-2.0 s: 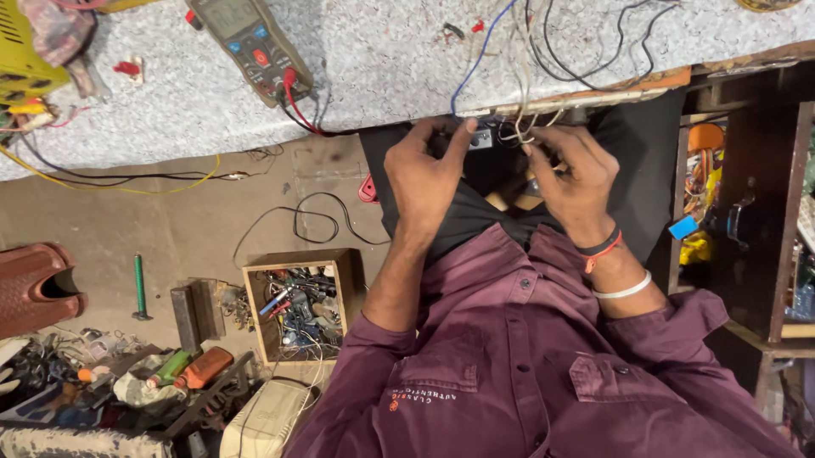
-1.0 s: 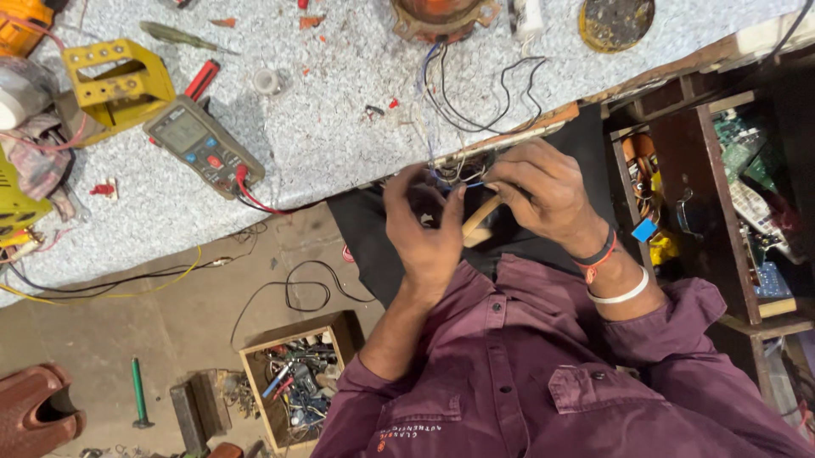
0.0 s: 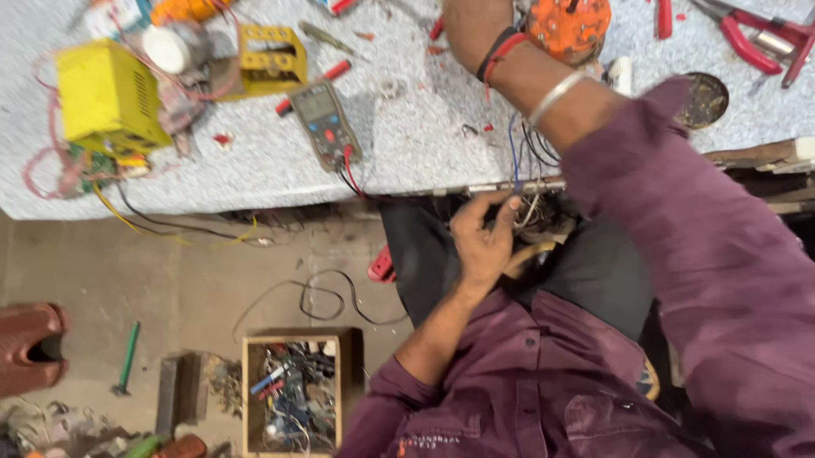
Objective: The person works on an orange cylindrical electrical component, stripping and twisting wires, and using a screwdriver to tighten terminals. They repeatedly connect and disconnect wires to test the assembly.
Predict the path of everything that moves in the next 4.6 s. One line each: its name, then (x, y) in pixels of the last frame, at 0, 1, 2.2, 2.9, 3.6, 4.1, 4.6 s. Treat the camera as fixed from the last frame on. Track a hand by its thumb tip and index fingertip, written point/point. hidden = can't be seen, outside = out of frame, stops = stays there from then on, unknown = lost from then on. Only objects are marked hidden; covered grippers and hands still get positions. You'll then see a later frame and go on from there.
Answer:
small red-handled wire cutters: hidden (592, 179) (644, 167) (644, 173) (604, 175) (736, 150) hidden
blue wire: (514, 150) (525, 104) (571, 111) (570, 111) (551, 113) (529, 92) (526, 123)
left hand: (515, 199)/(509, 194) (548, 163)/(550, 159) (630, 169)/(634, 148) (631, 174)/(631, 162) (605, 133)/(599, 170) (558, 118)/(547, 151) (547, 183)/(545, 195)

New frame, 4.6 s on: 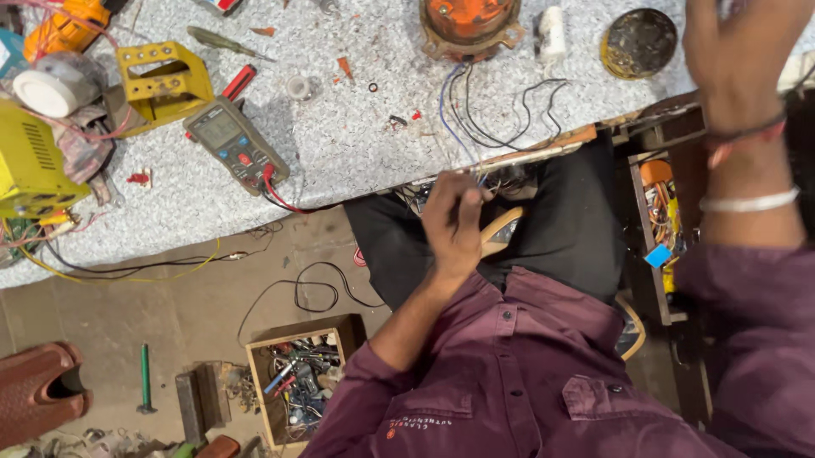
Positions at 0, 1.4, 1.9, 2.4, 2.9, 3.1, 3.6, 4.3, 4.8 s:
blue wire: (446, 125) (469, 150) (470, 147) (472, 135) (471, 128) (469, 133) (461, 135) (467, 132) (469, 135)
white wire: hidden (481, 152) (482, 149) (484, 142) (481, 135) (484, 143) (477, 145) (478, 150) (482, 150)
red multimeter probe: hidden (430, 241) (431, 234) (434, 229) (437, 225) (437, 233) (425, 228) stops
left hand: (476, 190)/(481, 197) (478, 217)/(470, 210) (479, 205)/(473, 200) (482, 193)/(477, 190) (484, 195)/(477, 192) (488, 204)/(479, 200) (485, 208)/(471, 206) (473, 214)/(467, 199) (474, 205)/(468, 192)
right hand: (704, 7)/(705, 12) (498, 199)/(493, 201) (498, 187)/(495, 190) (501, 189)/(496, 188) (503, 190)/(499, 191) (507, 199)/(504, 202) (508, 197)/(510, 204) (505, 198)/(502, 194) (504, 196)/(501, 192)

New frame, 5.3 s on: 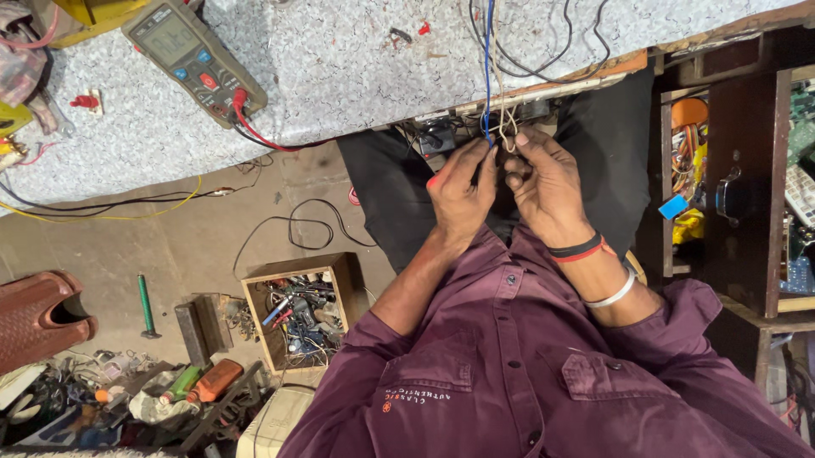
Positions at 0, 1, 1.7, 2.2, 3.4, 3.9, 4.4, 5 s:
blue wire: (488, 70) (489, 62) (491, 63) (489, 58) (433, 0) (453, 42) stops
white wire: (500, 83) (502, 88) (501, 85) (498, 85) (475, 79) stops
left hand: (491, 152)/(486, 137) (492, 143)/(487, 127) (495, 143)/(491, 128) (496, 145)/(491, 129) (341, 33)/(335, 18) unknown
right hand: (525, 138)/(521, 133) (519, 138)/(515, 133) (514, 127)/(515, 127) (514, 129)/(515, 127) (532, 135)/(525, 127) (565, 118)/(557, 111) (548, 116)/(541, 110) (550, 111)/(545, 105)

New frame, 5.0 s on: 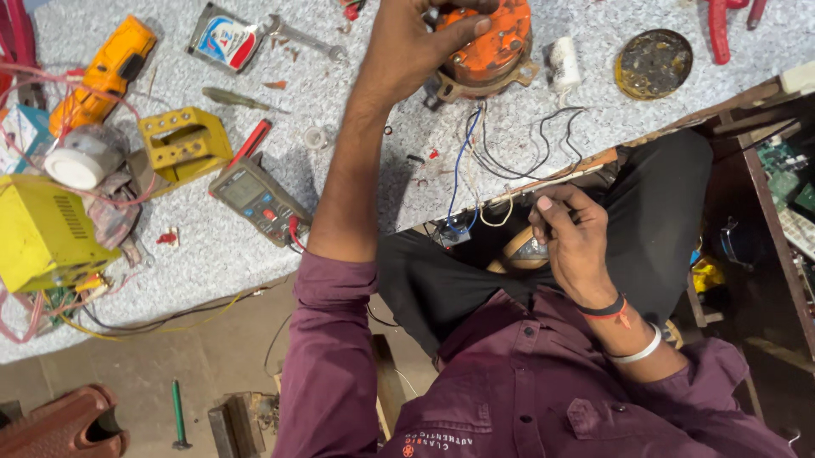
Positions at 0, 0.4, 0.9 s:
orange cylindrical motor: (484, 43) (507, 45) (490, 46)
right hand: (543, 202)/(539, 198) (643, 117)/(642, 116) unknown

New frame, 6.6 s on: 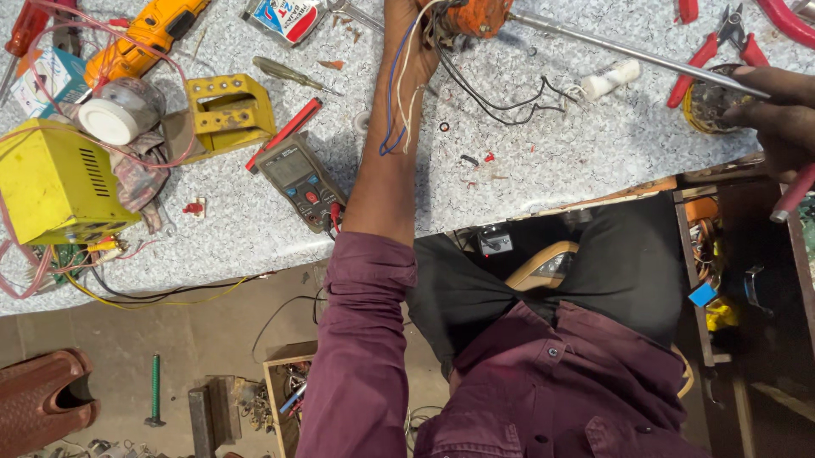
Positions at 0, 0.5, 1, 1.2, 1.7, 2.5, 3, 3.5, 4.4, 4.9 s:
orange cylindrical motor: hidden hidden (474, 2) outside outside outside outside stops
long T-handle socket wrench: (688, 70) (677, 61) (677, 65) (676, 68) (675, 67) (684, 70) (680, 65) (663, 74) (655, 68) (651, 84)
right hand: (751, 146)/(733, 111) (739, 132)/(716, 101) (743, 131)/(731, 108) (732, 105)/(725, 115) (753, 101)/(732, 105) (771, 107)/(752, 107) (770, 102)/(756, 91) (755, 142)/(725, 101) (754, 147)/(724, 112) (732, 154)/(708, 131)

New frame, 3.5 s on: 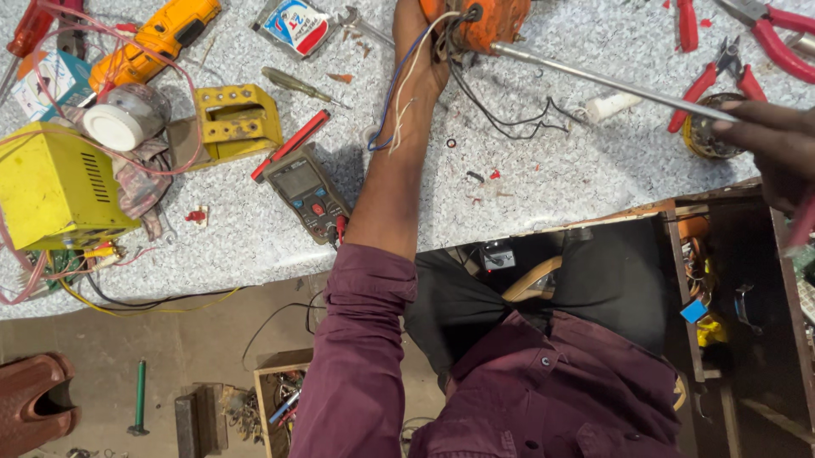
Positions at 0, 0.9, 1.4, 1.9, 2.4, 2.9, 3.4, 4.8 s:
orange cylindrical motor: (481, 22) (482, 16) (480, 19) (478, 22) (476, 10) (461, 5) (469, 6) (475, 21)
long T-handle socket wrench: (662, 99) (655, 94) (651, 110) (653, 121) (647, 115) (657, 108) (644, 118) (690, 62)
right hand: (749, 168)/(721, 129) (749, 174)/(721, 139) (728, 181)/(706, 158) (737, 175)/(707, 167) (727, 160)/(740, 168) (743, 136)/(729, 137) (717, 153)/(698, 133) (767, 112)/(750, 111)

